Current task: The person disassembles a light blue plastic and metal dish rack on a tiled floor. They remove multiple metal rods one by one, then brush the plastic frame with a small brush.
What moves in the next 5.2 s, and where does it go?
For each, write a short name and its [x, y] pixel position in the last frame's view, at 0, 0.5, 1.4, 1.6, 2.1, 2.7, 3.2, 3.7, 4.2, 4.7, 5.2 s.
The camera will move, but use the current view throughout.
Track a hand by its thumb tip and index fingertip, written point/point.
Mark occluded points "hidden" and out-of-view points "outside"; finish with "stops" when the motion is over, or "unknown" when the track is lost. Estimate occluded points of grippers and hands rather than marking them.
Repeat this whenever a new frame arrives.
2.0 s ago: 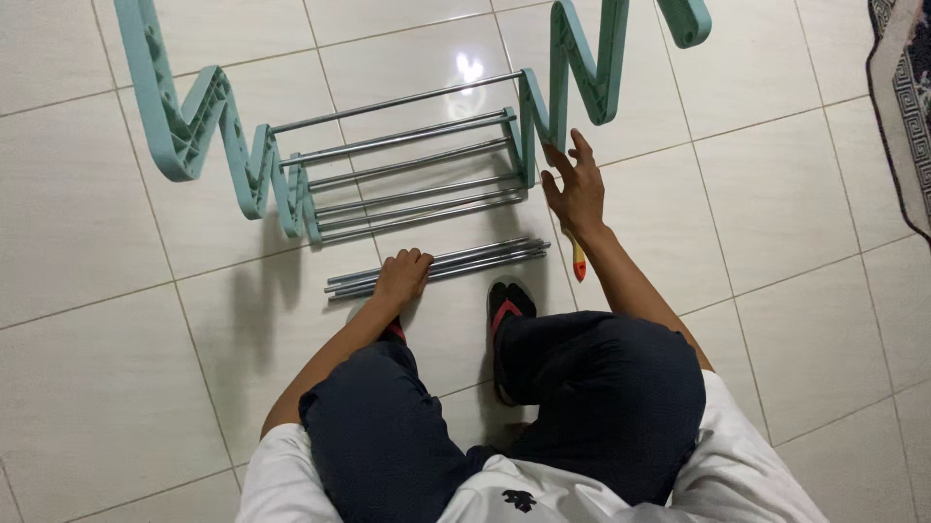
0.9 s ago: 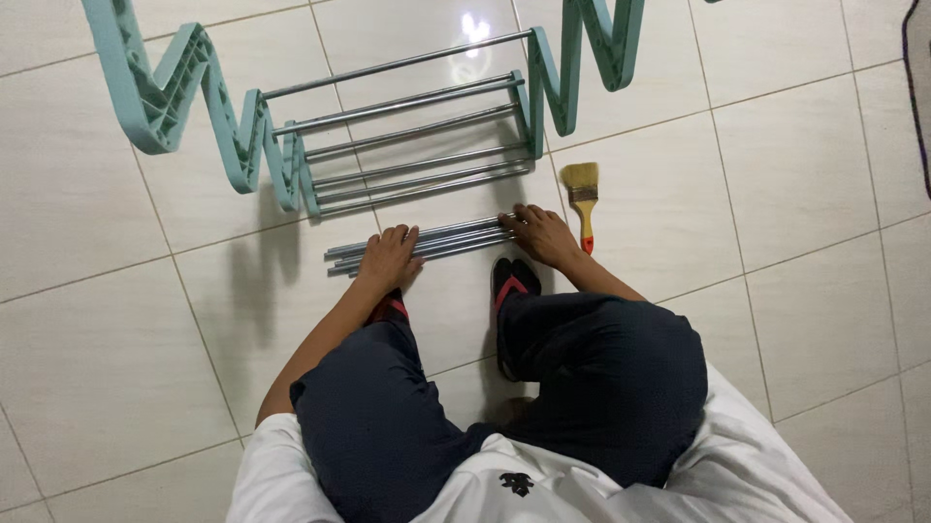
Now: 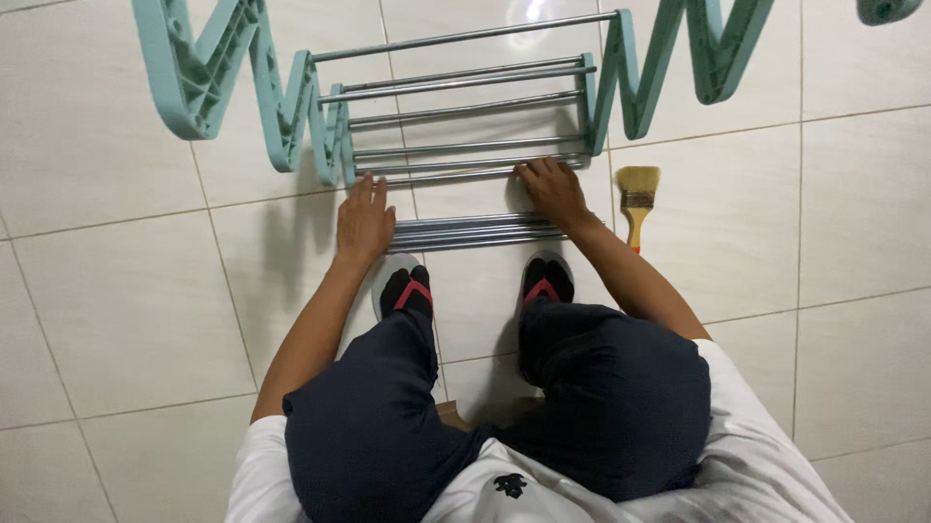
light blue zigzag plastic frame: [266, 73] [266, 73] [266, 73] [266, 73] [266, 73] [266, 73] [266, 73] [266, 73] [205, 74] [275, 57] [272, 66]
metal rod: [468, 174] [463, 177] [485, 218] [477, 214] [478, 219] hidden hidden hidden hidden hidden hidden
left hand: [391, 211]/[381, 181] [386, 212]/[379, 185] [414, 247]/[409, 219] [412, 248]/[414, 224] [408, 250]/[410, 228] [401, 235]/[405, 217] [410, 243]/[410, 204] [358, 193]/[357, 176] [330, 126]/[267, 75] [339, 117]/[330, 115] [335, 131]/[323, 95]
right hand: [527, 181]/[517, 168] [538, 157]/[534, 152] [547, 223]/[549, 216] [549, 234]/[546, 223] [549, 238]/[538, 211] [538, 237]/[533, 212] [539, 251]/[538, 209] [510, 168]/[494, 127] [383, 93]/[376, 73] [337, 101]/[335, 89] [333, 97]/[333, 89]

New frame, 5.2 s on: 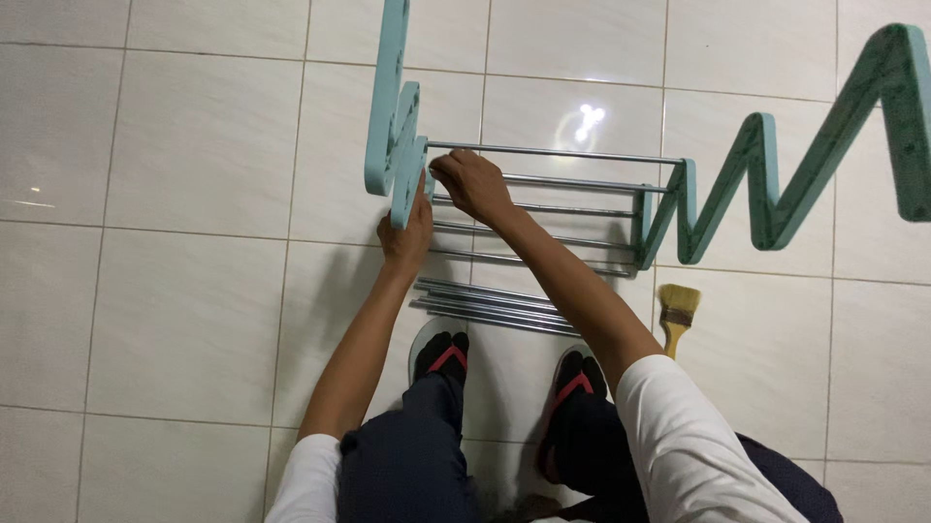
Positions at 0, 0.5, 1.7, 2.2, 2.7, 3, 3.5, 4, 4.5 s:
light blue zigzag plastic frame: [403, 145] [411, 143] [410, 196] [410, 196] [410, 196] [410, 196] [410, 196] [407, 151] [402, 154]
metal rod: [550, 182] [559, 252] [524, 298] hidden hidden hidden hidden hidden hidden
left hand: [423, 199]/[422, 170] [433, 217]/[423, 182] [438, 297]/[448, 285] [477, 315]/[478, 292] [475, 328]/[477, 285] [484, 325]/[478, 281] [423, 234]/[400, 232] [434, 159]/[424, 131] [431, 172]/[416, 148]
right hand: [433, 174]/[434, 167] [485, 165]/[485, 144] [580, 254]/[579, 245] [519, 313]/[521, 293] [510, 328]/[518, 291] [504, 328]/[520, 300] [487, 211]/[495, 198] [436, 147]/[438, 141] [438, 146]/[439, 134]

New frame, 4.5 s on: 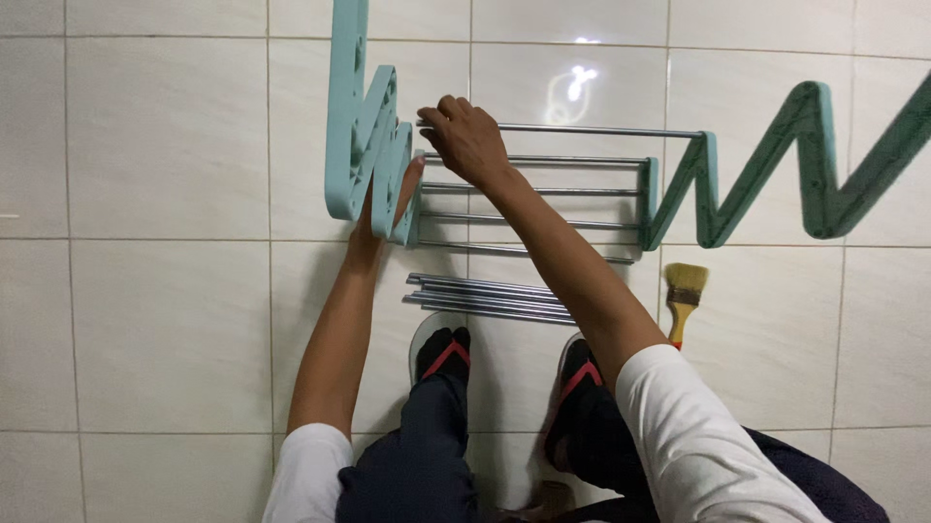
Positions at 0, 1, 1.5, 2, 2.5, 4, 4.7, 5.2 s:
light blue zigzag plastic frame: [383, 145] [362, 159] [362, 159] [362, 159] [362, 159] [362, 159] [362, 159] [344, 192]
light blue zigzag plastic frame: [816, 157] [816, 157] [816, 157] [750, 169] [763, 171] [721, 164] stops
metal rod: [560, 129] [575, 135] [561, 141] [546, 144] [546, 179] [527, 321] hidden hidden
left hand: [418, 162]/[399, 134] [546, 144]/[554, 122] [540, 140]/[543, 134] [512, 145]/[516, 144] [535, 188]/[542, 177] [499, 322]/[506, 278] [432, 274]/[425, 258] [403, 259]/[404, 246]
right hand: [425, 130]/[426, 115] [467, 166]/[460, 127] [673, 152]/[675, 121] [665, 166]/[672, 167] [664, 169]/[673, 153] [568, 247]/[564, 215] [510, 297]/[502, 267] [459, 260]/[458, 251]

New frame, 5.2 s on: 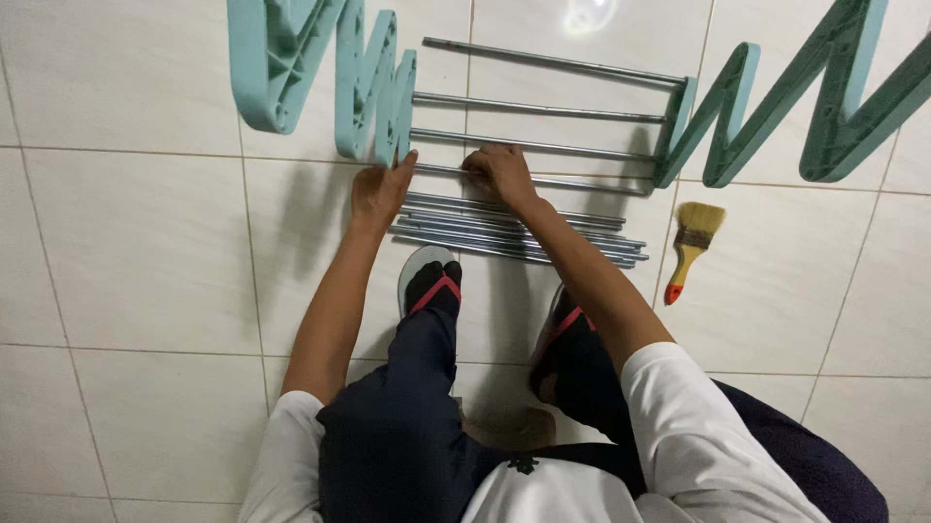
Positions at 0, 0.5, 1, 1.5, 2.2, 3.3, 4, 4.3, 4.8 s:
light blue zigzag plastic frame: [349, 76] [341, 80] [325, 74] [380, 65] [401, 60] outside outside outside [309, 2]
metal rod: [532, 145] [532, 145] [532, 145] [532, 145] [532, 145] [542, 142] [548, 168] [560, 190] [553, 211]
metal rod: [527, 180] [528, 179] [525, 218] [520, 209] [523, 182] stops
left hand: [408, 170]/[411, 155] [408, 171]/[406, 152] [398, 173]/[410, 152] [401, 162]/[412, 141] [412, 158]/[415, 143] [401, 139]/[412, 90] [400, 129]/[415, 82] [400, 135]/[410, 85] [396, 136]/[418, 89]
right hand: [469, 177]/[469, 168] [481, 177]/[473, 167] [486, 216]/[470, 199] [484, 227]/[472, 203] [485, 145]/[489, 118] [490, 133]/[482, 122] [494, 157]/[488, 140] [505, 180]/[502, 163] [503, 130]/[509, 110]

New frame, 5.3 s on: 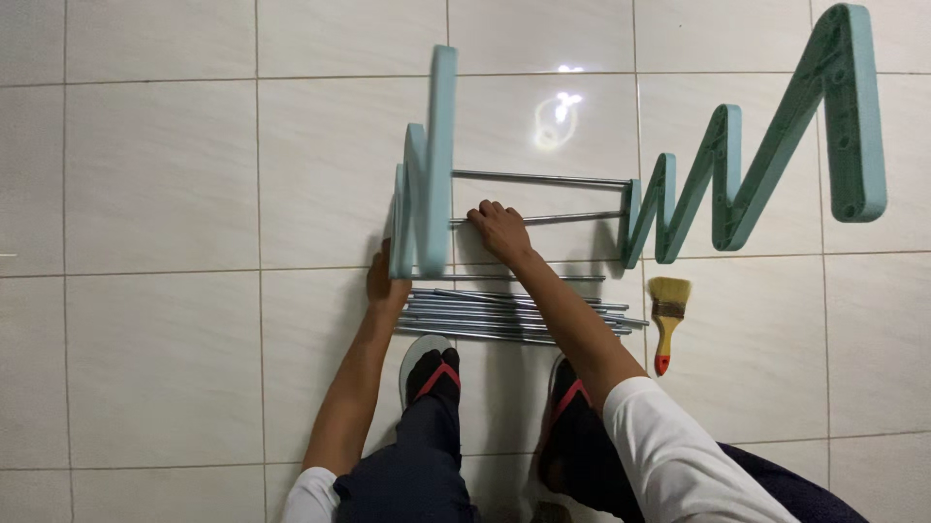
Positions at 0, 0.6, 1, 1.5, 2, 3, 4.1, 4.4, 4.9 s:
light blue zigzag plastic frame: [416, 196] [440, 216] [498, 261] [494, 258] [492, 250] [398, 248] stops
light blue zigzag plastic frame: [727, 174] [727, 174] [727, 174] [727, 174] [727, 174] [713, 166] [718, 174] [636, 177] [610, 256]
metal rod: [531, 179] [531, 179] [531, 179] [531, 179] [531, 179] [496, 178] [482, 208] [479, 297] hidden
metal rod: [516, 219] [515, 282] [547, 310] [547, 310] hidden hidden hidden hidden hidden
left hand: [405, 252]/[395, 240] [392, 282]/[385, 254] [386, 277]/[393, 248] [380, 294]/[389, 250] [430, 264]/[449, 224] [508, 183]/[511, 181] [505, 221]/[515, 203] [489, 305]/[511, 288] [544, 228]/[539, 220]
right hand: [481, 223]/[473, 217] [502, 300]/[503, 289] [630, 252]/[605, 229] [598, 269]/[616, 252] [585, 242]/[599, 212] [645, 198]/[642, 167] [640, 197]/[646, 176] [617, 172]/[623, 147] [551, 222]/[562, 195]

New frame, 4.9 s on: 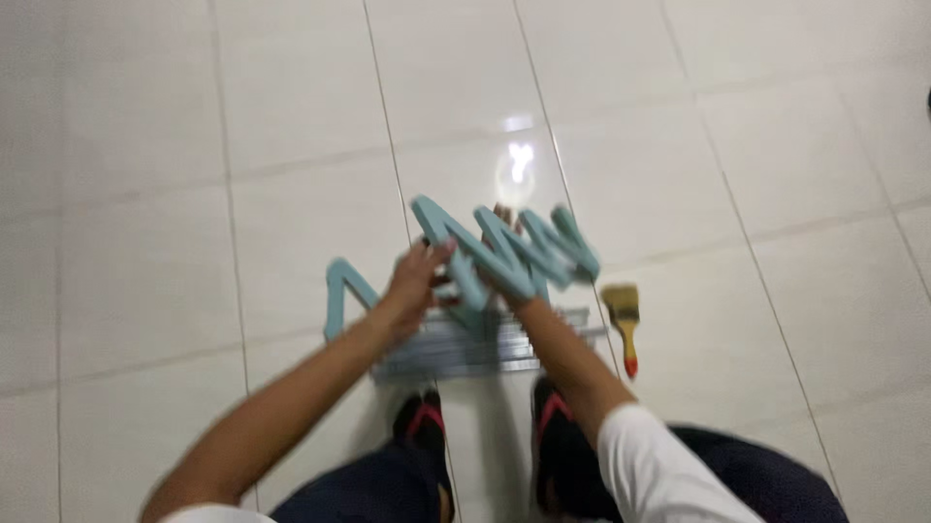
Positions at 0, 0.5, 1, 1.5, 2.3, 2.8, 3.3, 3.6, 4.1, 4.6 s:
light blue zigzag plastic frame: [502, 254] [464, 290] [463, 297] [476, 294] [456, 282] [449, 281] [436, 290] [448, 283] [442, 301] [450, 289]
yellow brush with red tip: [624, 320] [624, 320] [609, 306] [615, 312] [524, 229] [452, 245] [487, 190] [473, 247] [467, 198] [441, 291]
left hand: [447, 245]/[452, 243] [396, 265]/[380, 246] [391, 293]/[382, 277] [391, 279]/[388, 274] [397, 240]/[391, 215] [380, 200]/[394, 220] [389, 197]/[402, 208] [391, 200]/[405, 210] [379, 204]/[413, 213] [375, 199]/[413, 200]
right hand: [478, 247]/[481, 223] [481, 348]/[456, 323] [595, 328]/[609, 296] [607, 348]/[631, 336] [515, 231]/[511, 218] [444, 261]/[422, 228] [485, 232]/[476, 193] [468, 269]/[451, 244] [464, 258]/[451, 227] [445, 317]/[418, 293]

